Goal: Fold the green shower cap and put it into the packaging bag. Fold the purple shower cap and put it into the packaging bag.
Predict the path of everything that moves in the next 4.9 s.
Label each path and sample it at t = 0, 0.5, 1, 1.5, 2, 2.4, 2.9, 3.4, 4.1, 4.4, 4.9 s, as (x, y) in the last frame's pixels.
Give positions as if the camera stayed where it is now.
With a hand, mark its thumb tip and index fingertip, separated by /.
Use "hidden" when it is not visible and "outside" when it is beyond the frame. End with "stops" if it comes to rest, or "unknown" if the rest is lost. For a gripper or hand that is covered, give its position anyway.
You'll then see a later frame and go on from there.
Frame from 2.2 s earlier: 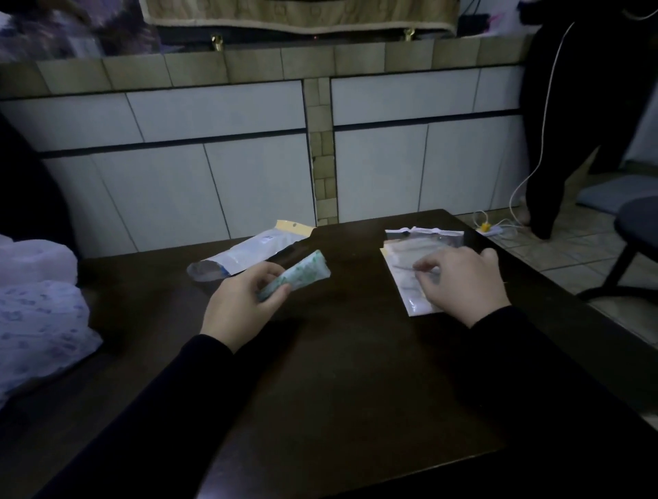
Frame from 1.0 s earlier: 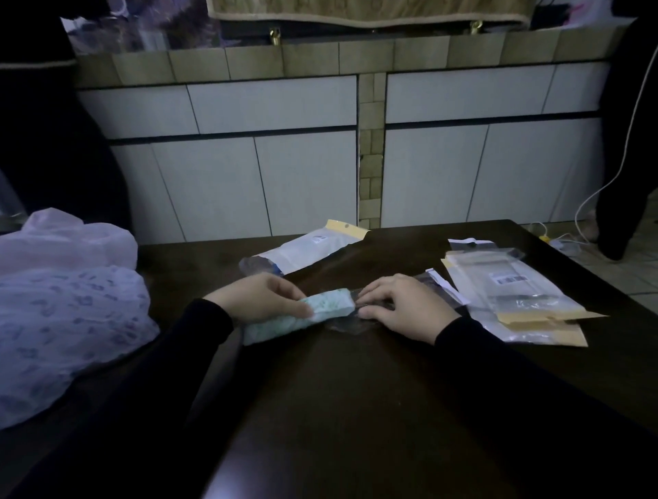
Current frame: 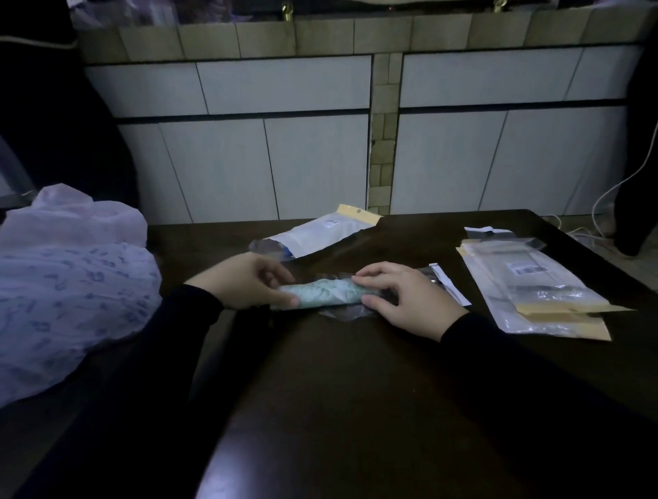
rolled green shower cap: (325, 293) (347, 291) (361, 278) (349, 244) (349, 235) stops
clear packaging bag with white header: (389, 291) (388, 292) (385, 277) (373, 243) stops
purple patterned shower cap: (72, 307) (72, 307) (72, 307) (72, 307) (72, 307) (51, 312) (172, 261) (242, 286) (321, 280) (315, 279) (321, 326)
left hand: (302, 302)/(295, 289) (317, 295)/(308, 293) (291, 282)/(282, 270) (290, 280)/(282, 272) (262, 291)/(259, 283) (90, 275)/(53, 243) (147, 229)/(97, 172) (204, 241)/(198, 256) (268, 176)/(303, 216) (271, 226)/(267, 235) (286, 242)/(296, 237)
right hand: (360, 294)/(347, 272) (358, 293)/(356, 261) (365, 273)/(363, 250) (355, 243)/(351, 226) (274, 251)/(271, 239) (109, 312)/(109, 258) (210, 195)/(236, 224) (250, 187)/(251, 212) (344, 230)/(339, 240) (380, 228)/(370, 238) (348, 249)/(337, 254)

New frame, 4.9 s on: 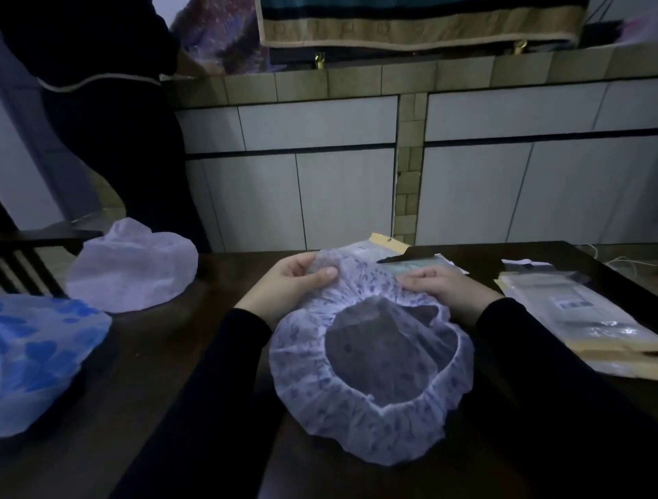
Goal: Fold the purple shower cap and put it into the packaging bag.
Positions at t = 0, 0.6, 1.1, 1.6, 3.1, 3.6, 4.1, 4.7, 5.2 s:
purple patterned shower cap: (372, 357) (365, 357) (356, 324) (356, 348) (352, 412) (341, 388) (339, 375) (333, 380) (335, 365)
left hand: (336, 276)/(344, 270) (347, 271)/(351, 264) (317, 272)/(295, 276) (313, 255)/(289, 278) (321, 374)/(311, 301) (331, 373)/(294, 308) (340, 358)/(320, 305) (338, 420)/(312, 325) (293, 424)/(299, 372)
right hand: (393, 282)/(381, 287) (374, 272)/(368, 246) (416, 264)/(408, 274) (393, 273)/(398, 276) (327, 348)/(344, 329) (345, 349)/(354, 313) (327, 355)/(343, 303) (328, 379)/(341, 326) (381, 397)/(381, 381)

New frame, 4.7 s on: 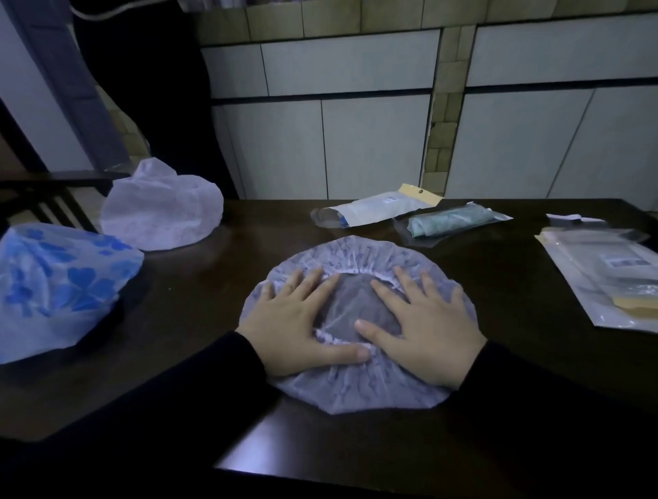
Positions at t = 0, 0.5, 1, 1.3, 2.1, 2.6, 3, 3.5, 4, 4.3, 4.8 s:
purple patterned shower cap: (357, 324) (361, 313) (360, 299) (362, 276) (349, 282) (339, 280) (331, 281) (336, 278) (341, 283) (333, 285) (320, 318)
left hand: (366, 356)/(339, 269) (320, 356)/(326, 311) (295, 353)/(311, 328) (289, 265)/(284, 294) (288, 277)/(268, 277) (318, 258)/(311, 241) (303, 255)/(301, 256) (320, 253)/(320, 234) (333, 293)/(326, 254) (303, 282)/(305, 260) (301, 340)/(313, 306)
right hand: (355, 319)/(369, 271) (411, 337)/(411, 323) (441, 330)/(432, 324) (446, 259)/(443, 288) (410, 267)/(420, 269) (357, 272)/(354, 255) (356, 274)/(352, 250) (347, 290)/(353, 252) (360, 279)/(354, 254) (360, 289)/(355, 257) (366, 305)/(339, 268)

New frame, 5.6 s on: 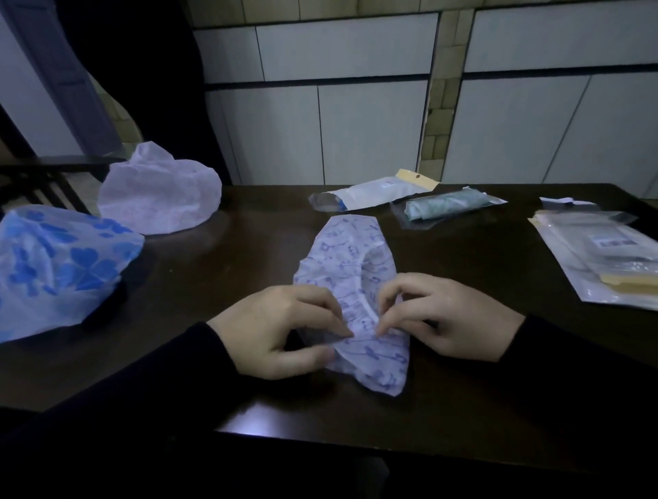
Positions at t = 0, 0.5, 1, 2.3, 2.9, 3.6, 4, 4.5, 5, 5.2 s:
purple patterned shower cap: (353, 299) (358, 300) (355, 280) (356, 274) (359, 272) (354, 264) (352, 260) (349, 258) stops
left hand: (336, 344)/(351, 333) (352, 376)/(358, 349) (358, 338)/(348, 339) (353, 310)/(339, 319) (357, 302)/(345, 300) (340, 290)/(329, 298) (340, 286)/(334, 282) (337, 304)/(332, 289) (332, 275)/(327, 276) (331, 273)/(326, 275)
right hand: (393, 321)/(374, 331) (391, 364)/(388, 362) (394, 326)/(394, 319) (390, 302)/(402, 320) (387, 306)/(378, 303) (376, 286)/(386, 301) (373, 281)/(382, 272) (380, 300)/(372, 290) (379, 269)/(377, 276) (376, 265)/(377, 268)

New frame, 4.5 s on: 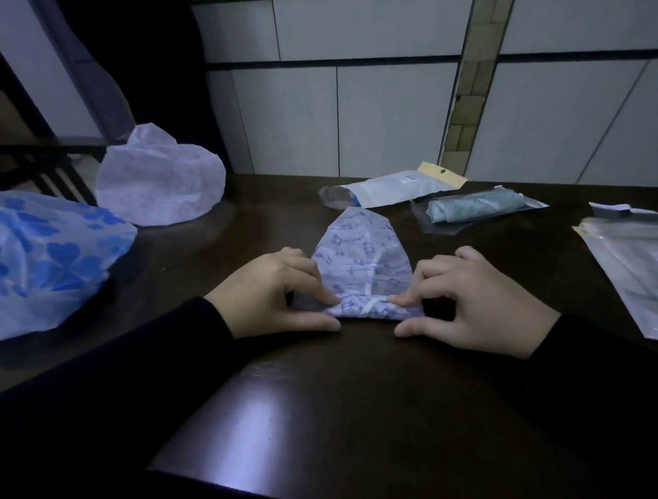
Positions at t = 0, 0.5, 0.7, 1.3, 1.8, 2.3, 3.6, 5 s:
purple patterned shower cap: (360, 268) (364, 263) (361, 261) (361, 259) (363, 271) (368, 269) (370, 283) (383, 286)
left hand: (343, 322)/(339, 301) (339, 285)/(334, 286) (338, 283)/(333, 284) (341, 300)/(338, 288) (334, 284)/(317, 292) (331, 277)/(348, 276) (337, 283)/(346, 278) (350, 274)/(365, 276)
right hand: (395, 323)/(384, 305) (395, 283)/(391, 288) (392, 277)/(392, 278) (394, 297)/(375, 276) (389, 279)/(388, 292) (394, 280)/(384, 284) (396, 277)/(398, 278) (404, 272)/(401, 269)

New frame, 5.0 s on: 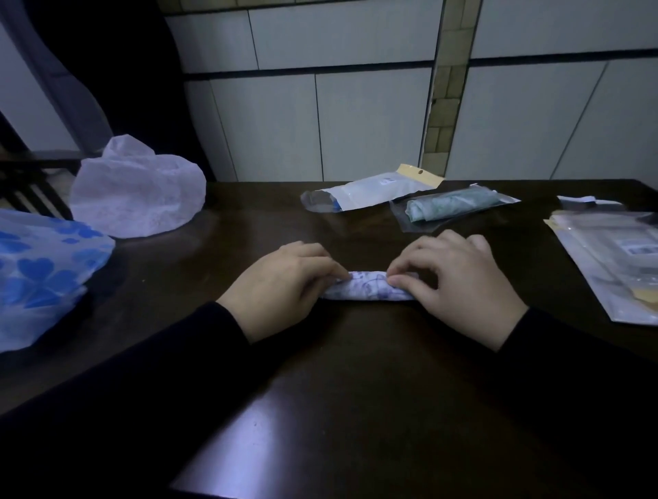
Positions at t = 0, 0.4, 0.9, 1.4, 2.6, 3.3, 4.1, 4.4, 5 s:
purple patterned shower cap: (365, 286) (365, 278) (380, 277) (440, 240) (365, 239) (360, 275) stops
clear packaging bag with white header: (623, 236) (623, 236) (623, 236) (623, 236) (441, 262) (455, 271) (460, 269) (453, 279) (446, 284)
left hand: (331, 276)/(347, 277) (356, 284)/(342, 274) (377, 278)/(371, 261) (434, 256)/(428, 254) (355, 254)/(351, 248) (336, 285)/(340, 269) (335, 283)/(342, 265) (335, 290)/(336, 275) (323, 271)/(314, 266)
right hand: (384, 271)/(381, 268) (382, 288)/(375, 261) (393, 283)/(384, 257) (550, 248)/(529, 218) (440, 277)/(423, 273) (408, 294)/(396, 266) (408, 270)/(393, 249) (401, 274)/(390, 266) (387, 290)/(380, 262)

